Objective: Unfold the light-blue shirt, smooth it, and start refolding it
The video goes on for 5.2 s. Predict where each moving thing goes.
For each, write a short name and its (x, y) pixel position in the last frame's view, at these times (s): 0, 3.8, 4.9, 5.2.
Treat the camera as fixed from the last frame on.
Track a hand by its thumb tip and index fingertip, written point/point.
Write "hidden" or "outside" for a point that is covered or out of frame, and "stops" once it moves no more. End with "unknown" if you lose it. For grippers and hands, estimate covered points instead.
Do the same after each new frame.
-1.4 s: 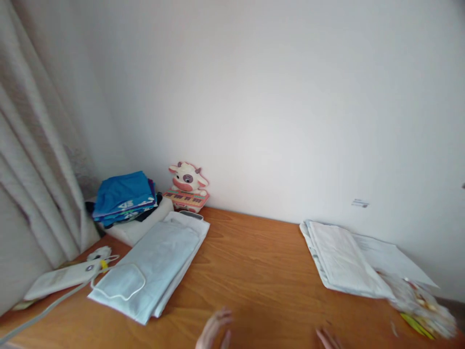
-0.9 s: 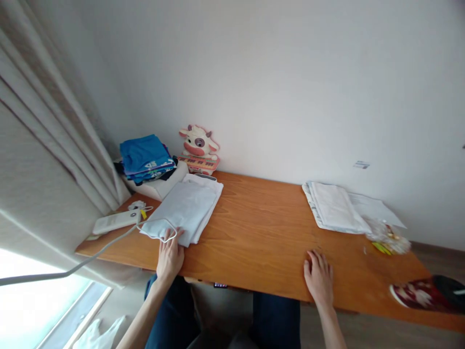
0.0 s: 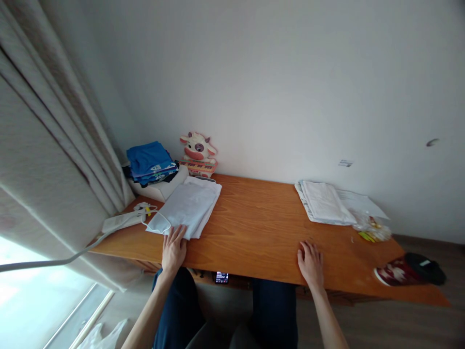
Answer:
light-blue shirt: (183, 207) (188, 209) (259, 206) (262, 231)
left hand: (183, 240)/(186, 227) (202, 221)/(204, 215) unknown
right hand: (302, 252)/(301, 243) (233, 334)/(219, 326) (279, 199)/(280, 192) (314, 230)/(291, 223)

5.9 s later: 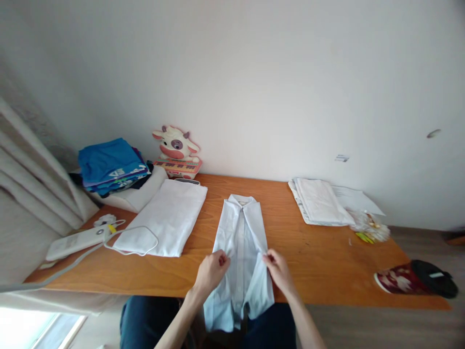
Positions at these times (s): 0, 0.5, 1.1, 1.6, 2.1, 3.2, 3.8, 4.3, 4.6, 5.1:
light-blue shirt: (240, 260) (243, 260) (243, 260) (245, 262) (247, 272) (250, 266) (254, 263) (252, 260) (249, 263) (255, 262)
left hand: (223, 258)/(222, 265) (216, 254)/(217, 247) (188, 275)/(185, 270) (208, 298)/(203, 306) (204, 296)/(207, 290) (187, 257)/(178, 250) (224, 260)/(226, 256) (218, 256)/(217, 239) stops
right hand: (266, 255)/(268, 262) (272, 258)/(271, 250) (297, 278)/(296, 269) (288, 310)/(285, 302) unknown

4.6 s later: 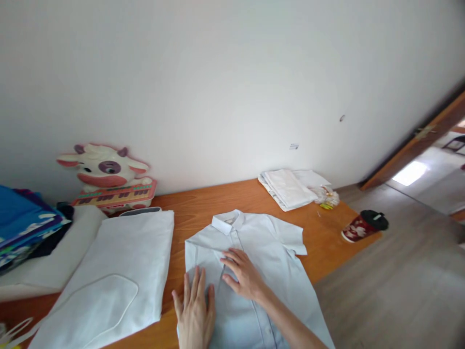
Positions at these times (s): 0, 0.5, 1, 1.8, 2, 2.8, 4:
light-blue shirt: (251, 279) (255, 274) (254, 267) (252, 287) (253, 289) (246, 273) (247, 278)
right hand: (225, 280)/(220, 263) (299, 236)/(301, 233) (296, 227)/(293, 226) (271, 247)/(268, 231) (270, 247)/(266, 232) (270, 250)/(267, 234) (270, 252)/(270, 235)

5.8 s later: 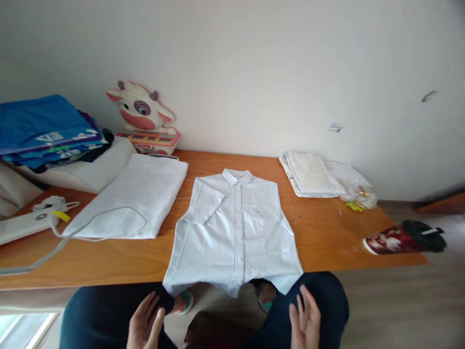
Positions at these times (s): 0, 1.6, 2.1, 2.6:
light-blue shirt: (237, 231) (245, 240) (249, 241) (250, 234)
right hand: (293, 302)/(302, 286) (198, 207)/(196, 197) (226, 198)/(224, 188) (223, 192)/(227, 181)

